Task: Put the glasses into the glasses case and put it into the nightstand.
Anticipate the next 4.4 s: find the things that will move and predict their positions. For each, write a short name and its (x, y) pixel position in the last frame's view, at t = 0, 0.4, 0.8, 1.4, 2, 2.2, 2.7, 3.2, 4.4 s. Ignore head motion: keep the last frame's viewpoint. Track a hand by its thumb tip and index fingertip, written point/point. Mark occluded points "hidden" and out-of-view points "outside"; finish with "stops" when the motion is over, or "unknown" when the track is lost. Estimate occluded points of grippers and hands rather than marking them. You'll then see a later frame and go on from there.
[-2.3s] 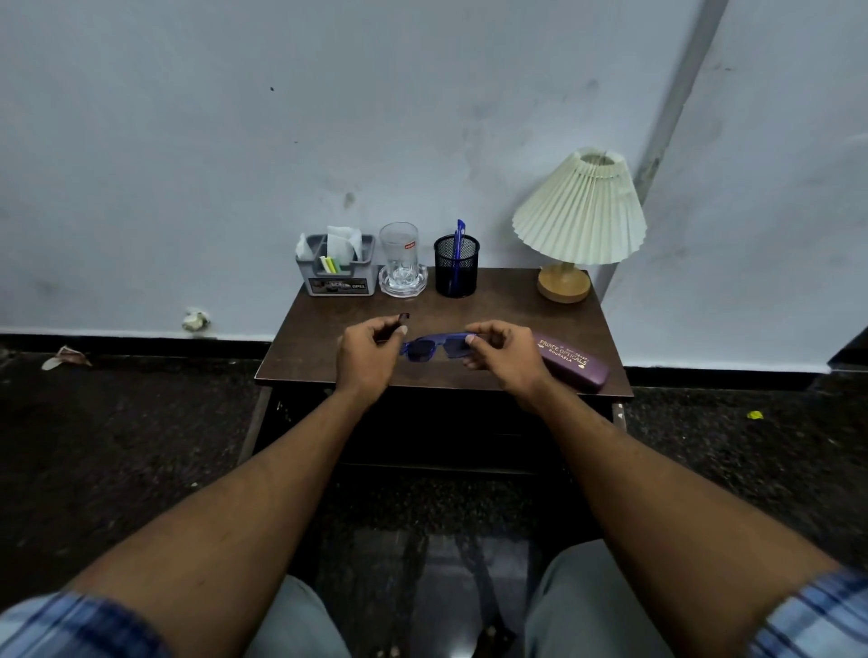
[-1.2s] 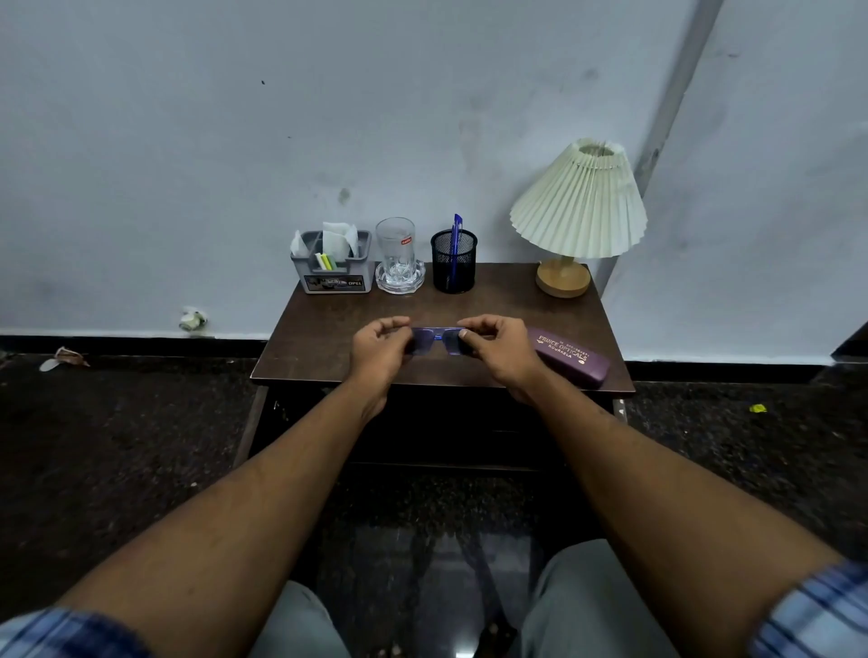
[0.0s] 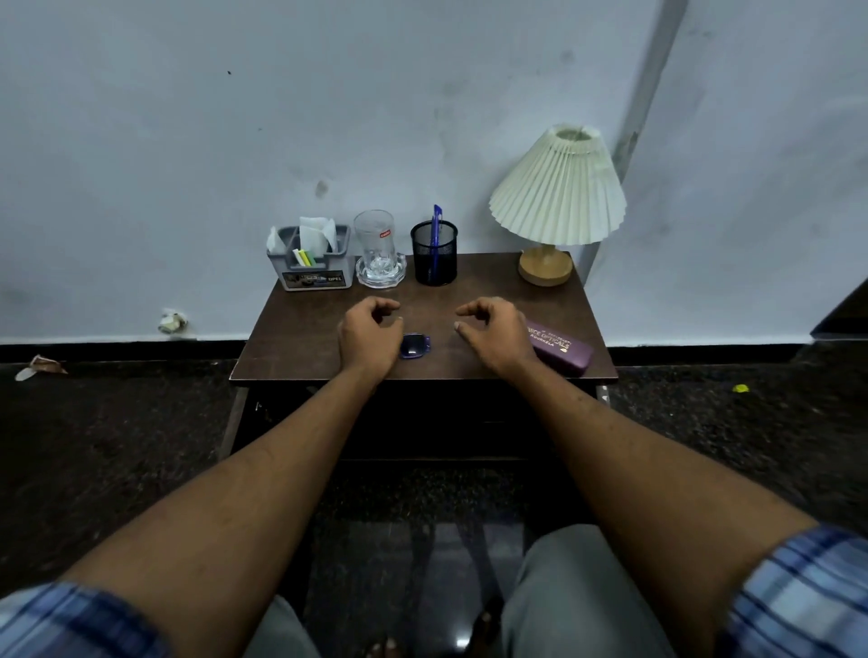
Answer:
blue sunglasses: (403, 346) (403, 346) (403, 346) (403, 346) (403, 346) (403, 346) (388, 345) (384, 336) (391, 414)
maroon glasses case: (556, 347) (535, 338) (518, 341) (401, 390) (395, 407) (409, 410) (415, 407) (412, 406) (401, 390)
left hand: (398, 320)/(396, 307) (504, 357)/(486, 331) (504, 354)/(476, 328) (400, 419)/(383, 379) (389, 435)/(378, 384) (398, 450)/(373, 373) (397, 446)/(377, 373) (384, 448)/(372, 372) (376, 442)/(364, 363)
right hand: (457, 325)/(459, 313) (521, 356)/(533, 320) (516, 358)/(521, 328) (396, 420)/(395, 386) (396, 409)/(398, 389) (409, 383)/(413, 379) (396, 349)/(397, 329) (388, 337)/(388, 329) (402, 404)/(406, 385)

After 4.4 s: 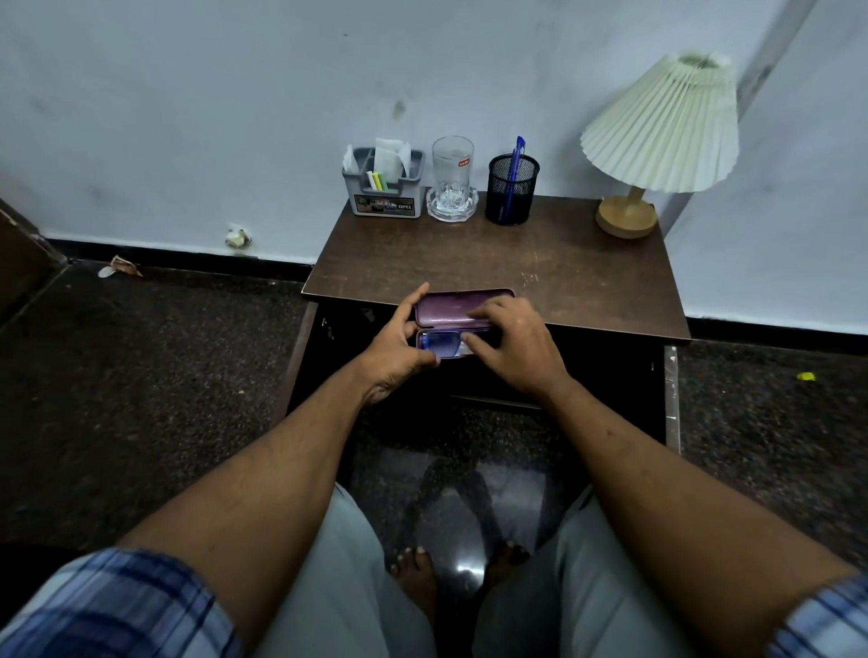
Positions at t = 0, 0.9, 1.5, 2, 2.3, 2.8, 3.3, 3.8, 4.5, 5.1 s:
blue sunglasses: (454, 345) (474, 334) hidden hidden hidden hidden hidden hidden hidden hidden
maroon glasses case: (464, 324) (475, 332) (469, 333) (472, 326) (475, 328) (530, 363) hidden hidden (553, 347) (553, 347)
left hand: (439, 367)/(434, 291) (448, 349)/(445, 312) (440, 326)/(447, 319) (440, 314)/(444, 313) (442, 312)/(442, 315) (502, 357)/(492, 353) (515, 351)/(503, 351) (521, 353)/(516, 353) (462, 376)/(456, 362) (353, 401)/(338, 377)
right hand: (469, 335)/(474, 318) (520, 300)/(501, 310) (498, 316)/(496, 312) (503, 306)/(502, 320) (505, 308)/(504, 327) (559, 363)/(568, 360) (572, 340)/(572, 348) (572, 347)/(571, 348) (559, 381)/(568, 369) (580, 430)/(596, 399)

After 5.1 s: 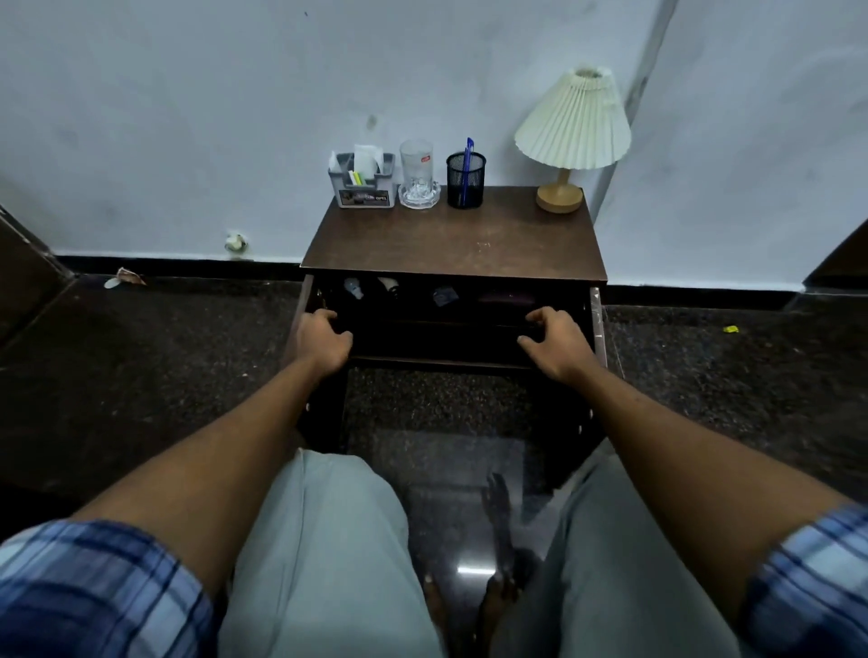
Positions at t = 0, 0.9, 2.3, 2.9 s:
dark wooden nightstand door: (311, 366) (337, 374) (382, 319) (384, 316)
dark wooden nightstand door: (587, 366) (568, 387) (524, 323) (518, 320)
left hand: (347, 332)/(334, 320) (320, 359)/(329, 372) (432, 296)/(427, 302) (436, 315)/(436, 311)
right hand: (519, 340)/(532, 320) (573, 359)/(579, 376) (465, 296)/(469, 308) (463, 299)/(464, 306)

